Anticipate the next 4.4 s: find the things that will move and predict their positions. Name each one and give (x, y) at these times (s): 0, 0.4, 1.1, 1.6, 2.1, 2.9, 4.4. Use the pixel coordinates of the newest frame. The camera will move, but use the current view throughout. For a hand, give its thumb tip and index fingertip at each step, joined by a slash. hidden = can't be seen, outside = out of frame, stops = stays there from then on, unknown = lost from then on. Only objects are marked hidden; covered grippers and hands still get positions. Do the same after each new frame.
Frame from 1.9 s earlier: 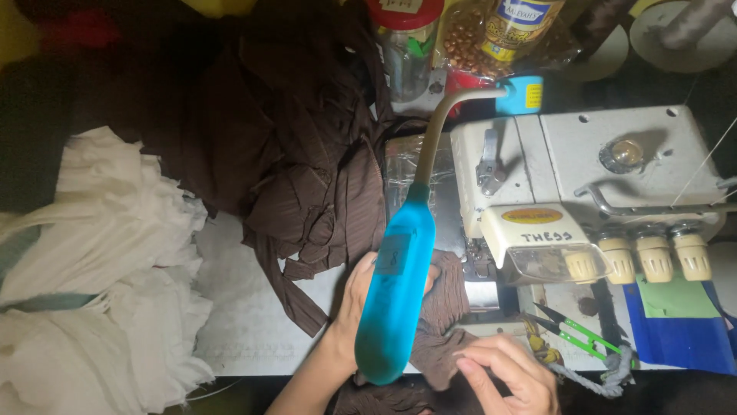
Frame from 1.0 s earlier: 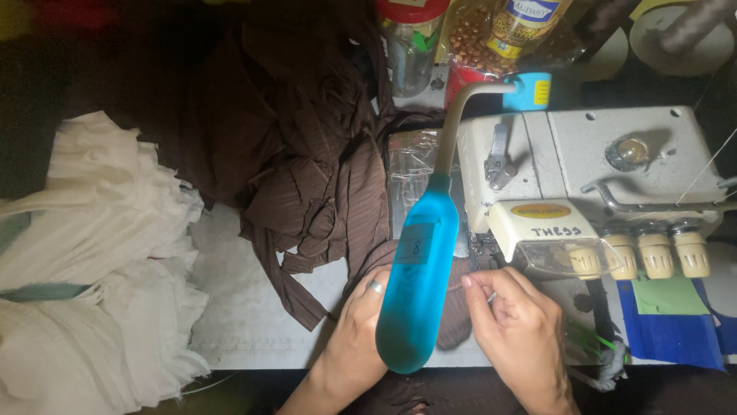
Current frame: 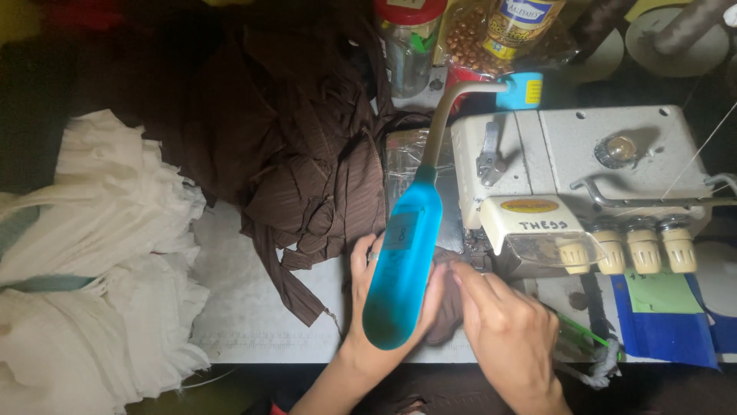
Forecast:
brown ribbed garment piece with strap: (447, 297) (455, 306) (406, 289) (420, 277) (450, 284) (444, 296) (433, 301)
left hand: (440, 266)/(422, 260) (454, 269)/(452, 259) (479, 308)/(487, 280) (490, 362)/(494, 304) (450, 319)/(448, 330) (480, 363)/(490, 357) (437, 352)/(412, 339)
right hand: (466, 282)/(455, 267) (474, 302)/(462, 269) (492, 313)/(497, 294) (488, 331)/(483, 332) (444, 344)/(444, 321) (470, 376)/(474, 348) (494, 354)/(487, 357)

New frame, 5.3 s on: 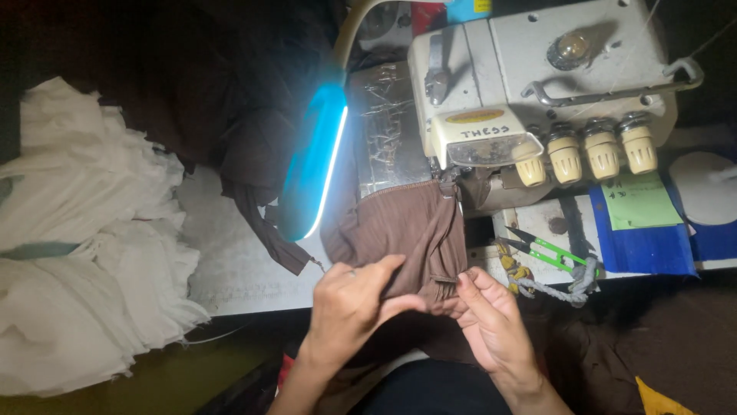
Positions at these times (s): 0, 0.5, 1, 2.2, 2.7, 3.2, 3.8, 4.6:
brown ribbed garment piece with strap: (409, 234) (401, 226) (402, 233) (401, 234) (403, 233) (403, 232) (401, 223) (388, 150)
left hand: (422, 303)/(393, 258) (414, 253)/(413, 244) (355, 272)/(358, 257) (419, 288)/(424, 288) (435, 295)/(450, 281) (455, 297)/(460, 286) (444, 293)/(449, 277) (423, 213)/(437, 183)
right hand: (463, 280)/(460, 279) (459, 285)/(460, 290) (447, 286)/(451, 301) (465, 278)/(462, 280) (469, 282)/(462, 286) (473, 281)/(463, 290) (460, 279)/(452, 293) (464, 205)/(462, 247)

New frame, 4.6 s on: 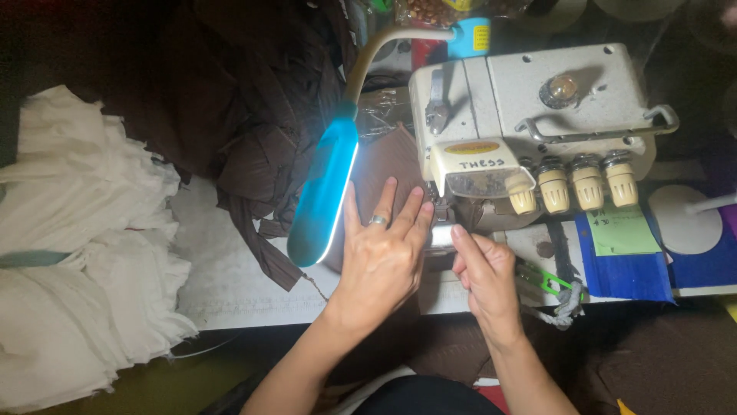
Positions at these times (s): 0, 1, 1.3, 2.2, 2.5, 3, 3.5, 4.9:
brown ribbed garment piece with strap: (386, 173) (385, 230) (387, 234) (405, 230) (397, 214) (396, 179) (398, 163) (407, 170)
left hand: (418, 236)/(432, 207) (436, 276)/(436, 223) (450, 263)/(446, 212) (433, 286)/(453, 272) (403, 266)/(434, 255) (379, 185)/(409, 189) (375, 240)/(386, 200) (414, 197)/(401, 140)
right hand: (456, 227)/(453, 268) (477, 326)/(463, 314) (496, 285)/(493, 287) (499, 328)/(506, 342) (469, 335)/(463, 336) (442, 284)/(449, 301) (441, 313)/(440, 296) (443, 322)/(442, 323)

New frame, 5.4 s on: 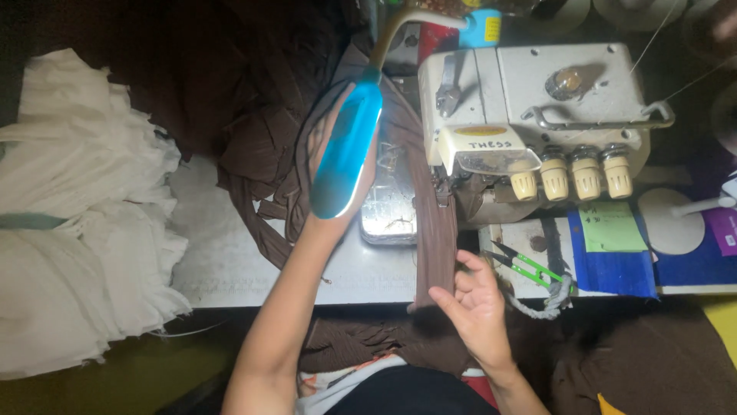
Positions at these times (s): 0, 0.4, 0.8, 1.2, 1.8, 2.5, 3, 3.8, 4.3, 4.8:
brown ribbed garment piece with strap: (412, 144) (420, 170) (419, 178) (422, 174) (415, 131) (394, 106) (384, 85) (341, 170) stops
blue gooseneck lamp: (347, 148) (347, 148) (347, 148) (347, 148) (347, 148) (347, 148) (347, 148) (340, 156) (329, 140) (343, 151)
left hand: (381, 135)/(361, 104) (422, 331)/(413, 298) (414, 317)/(421, 326) (426, 332)/(427, 331) (449, 267)/(444, 231) (433, 233)/(429, 197) (422, 183)/(401, 147) (361, 143)/(399, 138) (373, 140)/(371, 137) (369, 376)/(381, 385)
right hand: (432, 293)/(446, 258) (431, 343)/(431, 325) (465, 337)/(443, 317) (436, 350)/(438, 323) (434, 354)/(440, 332) (438, 257)/(438, 231) (452, 261)/(442, 237) (442, 327)/(430, 311) (447, 353)/(433, 338) (470, 358)/(460, 342)

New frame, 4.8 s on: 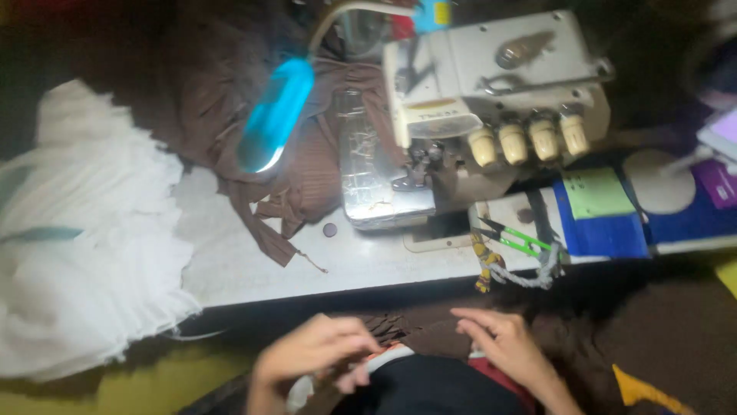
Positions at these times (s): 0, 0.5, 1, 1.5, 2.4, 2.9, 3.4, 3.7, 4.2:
brown ribbed garment piece with strap: hidden hidden hidden (502, 391) (524, 395) outside (524, 322) (474, 319) (446, 274)
left hand: (362, 342)/(375, 351) (446, 340)/(453, 331) (470, 350)/(478, 340) outside/(546, 332) (523, 370)/(513, 336) (510, 401)/(513, 384) (376, 344)/(372, 346) (477, 330)/(471, 254) (412, 273)/(408, 290)
right hand: (466, 325)/(456, 311) outside (574, 393)/(576, 388) (498, 383)/(481, 362) unknown

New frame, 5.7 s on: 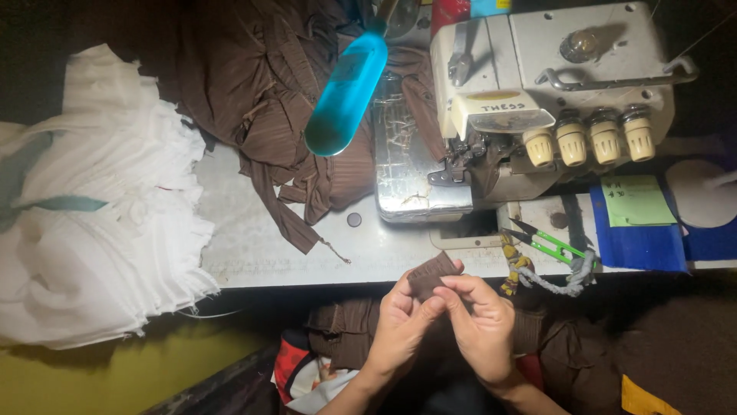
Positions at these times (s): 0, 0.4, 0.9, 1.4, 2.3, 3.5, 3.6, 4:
brown ribbed garment piece with strap: (433, 280) (425, 283) (412, 262) (344, 224) (379, 229) (382, 219) (375, 218) (385, 223)
left hand: (442, 299)/(444, 263) (439, 291)/(439, 270) (413, 254)/(416, 240) (311, 138)/(318, 136) (303, 144)/(336, 124) (342, 139)/(357, 124) (327, 138)/(344, 127) (322, 130)/(334, 124)
right hand: (441, 291)/(441, 283) (444, 286)/(445, 286) (408, 281)/(413, 264) (382, 281)/(368, 285) (437, 281)/(441, 281) (407, 267)/(412, 261) (404, 275)/(406, 269) (427, 273)/(432, 272)

